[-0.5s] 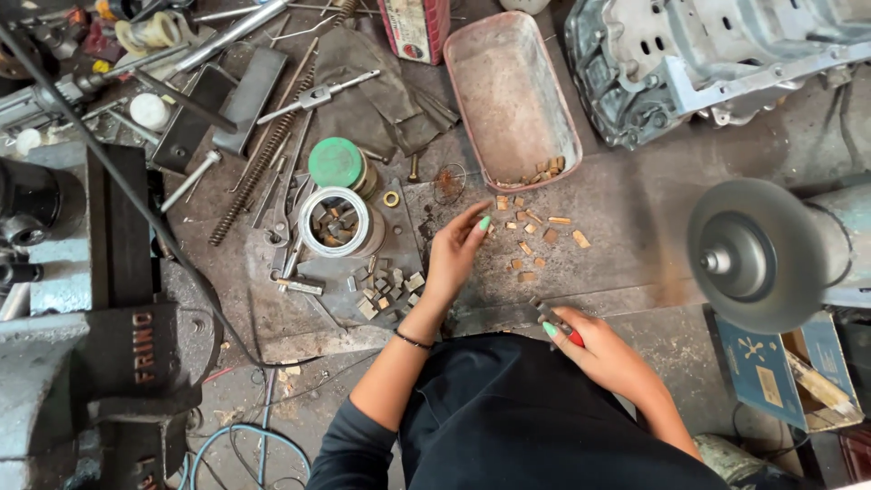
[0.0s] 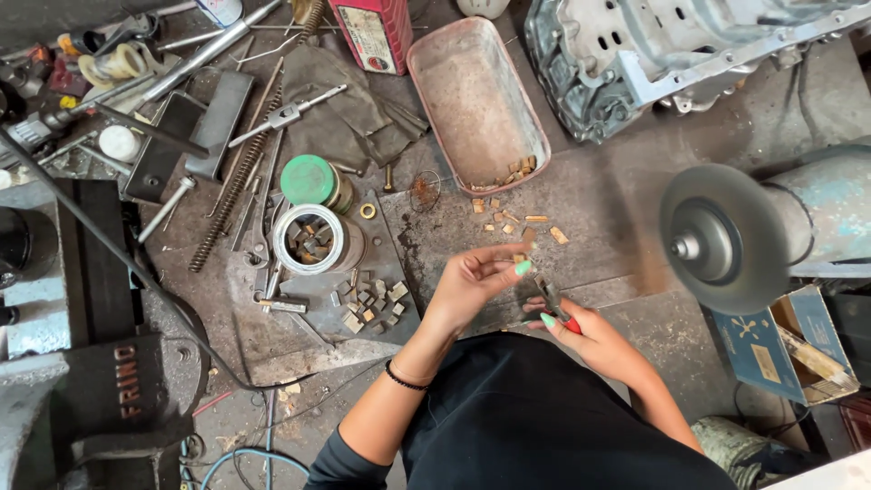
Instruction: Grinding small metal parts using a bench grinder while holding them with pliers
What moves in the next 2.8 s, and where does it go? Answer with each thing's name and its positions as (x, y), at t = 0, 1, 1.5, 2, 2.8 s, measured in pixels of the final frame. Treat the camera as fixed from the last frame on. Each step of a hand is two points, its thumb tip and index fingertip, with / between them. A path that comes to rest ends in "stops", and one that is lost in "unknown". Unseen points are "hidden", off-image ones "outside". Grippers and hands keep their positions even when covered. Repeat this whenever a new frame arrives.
red-handled pliers: (557, 309) (597, 327) (593, 338) stops
small brass-colored metal piece: (520, 259) (596, 304) (597, 315) stops
left hand: (526, 270)/(525, 248) (598, 314)/(609, 305) (596, 328)/(609, 321) (590, 330)/(603, 324) (602, 328)/(605, 318)
right hand: (541, 321)/(527, 307) (571, 322)/(563, 321) (571, 340)/(557, 323) (573, 344)/(561, 333) (576, 346)/(559, 328)

